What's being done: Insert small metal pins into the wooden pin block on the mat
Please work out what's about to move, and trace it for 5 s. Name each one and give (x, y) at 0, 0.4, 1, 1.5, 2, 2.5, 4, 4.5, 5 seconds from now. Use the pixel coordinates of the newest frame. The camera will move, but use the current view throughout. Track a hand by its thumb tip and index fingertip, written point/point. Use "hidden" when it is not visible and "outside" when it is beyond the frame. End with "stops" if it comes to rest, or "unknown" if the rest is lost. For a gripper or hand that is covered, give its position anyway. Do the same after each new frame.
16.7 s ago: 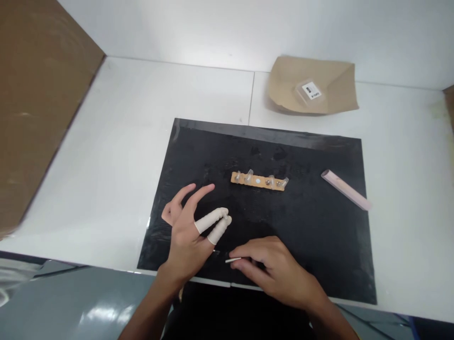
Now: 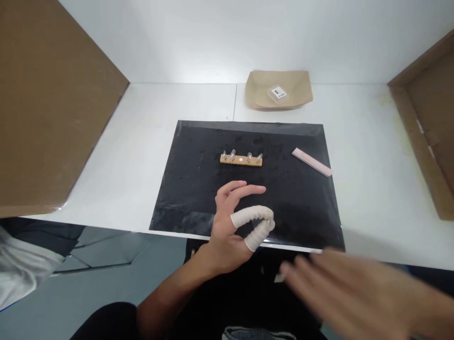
small metal pin with clear tip: (272, 220) (270, 221) (246, 175) (243, 155) stops
thin white stick tool: hidden hidden (263, 220) (257, 207) (258, 205) (259, 204) (267, 199) (268, 199) (263, 198)
left hand: (266, 216)/(268, 214) (265, 218)/(269, 218) (243, 176)/(245, 176) (238, 159)/(240, 152) (237, 159)/(232, 137) (238, 160)/(233, 137) (218, 138)/(208, 129) (217, 141)/(219, 134) (208, 143)/(223, 146)

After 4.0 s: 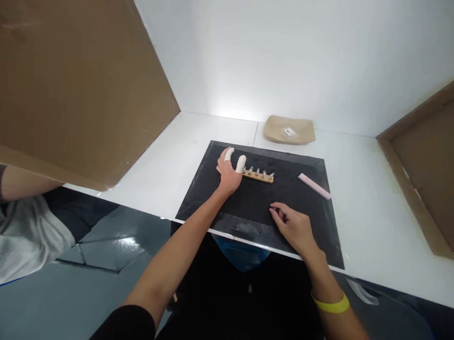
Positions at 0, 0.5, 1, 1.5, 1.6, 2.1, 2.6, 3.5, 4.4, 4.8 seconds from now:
wooden pin block: (257, 176) (257, 176) (257, 176) (257, 176) (257, 176) (257, 176) (257, 176) (256, 176) (259, 165) (259, 165)
small metal pin with clear tip: (258, 172) (258, 172) (258, 172) (258, 172) (258, 172) (258, 172) (258, 172) (257, 172) (260, 161) (260, 161)
small metal pin with clear tip: (264, 174) (264, 174) (264, 174) (264, 174) (264, 174) (264, 174) (264, 174) (263, 173) (266, 163) (266, 164)
thin white stick tool: (276, 210) (276, 209) (273, 209) (275, 208) (278, 207) (294, 176) (292, 175) (288, 173) (290, 165) (293, 165)
left hand: (242, 156)/(235, 149) (241, 158)/(242, 154) (235, 158)/(243, 163) (238, 157)/(244, 158) (237, 157)/(242, 152) (250, 169)/(251, 159) (233, 170)/(229, 158) (234, 156)/(227, 146) (242, 150)/(235, 139) (240, 150)/(236, 139)
right hand: (273, 208)/(270, 206) (271, 206)/(270, 206) (271, 208)/(268, 207) (271, 209)/(268, 206) (273, 207)/(271, 204) (293, 176)/(295, 173) (291, 171)/(289, 181) (289, 165)/(286, 180) (291, 156)/(290, 171) (296, 156)/(293, 171)

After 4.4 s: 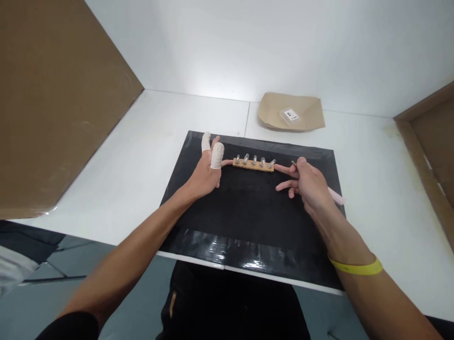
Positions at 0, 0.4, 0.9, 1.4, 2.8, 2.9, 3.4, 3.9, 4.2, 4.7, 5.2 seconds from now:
small metal pin with clear tip: (262, 161) (262, 163) (262, 163) (262, 162) (261, 163) (262, 165) (262, 166) (257, 200) (243, 191) (244, 193) (247, 194)
thin white stick tool: (294, 163) (299, 164) (300, 171) (288, 173) (308, 168) (306, 169) (306, 169) (305, 170) (304, 171) stops
left hand: (229, 147)/(219, 130) (227, 147)/(220, 130) (237, 156)/(221, 126) (228, 150)/(216, 129) (260, 170)/(260, 164) (260, 169)/(259, 166) (254, 167)/(258, 170) (253, 196)/(253, 198) (242, 191)/(243, 190) (238, 199)/(244, 184) (246, 196)/(242, 196)
right hand: (296, 151)/(293, 171) (303, 152)/(297, 172) (306, 161)/(298, 181) (297, 164)/(288, 183) (325, 159)/(304, 180) (322, 159)/(303, 181) (321, 161)/(302, 180) (319, 162)/(301, 181) (317, 162)/(295, 178) (316, 164)/(297, 180) (316, 165)/(298, 181)

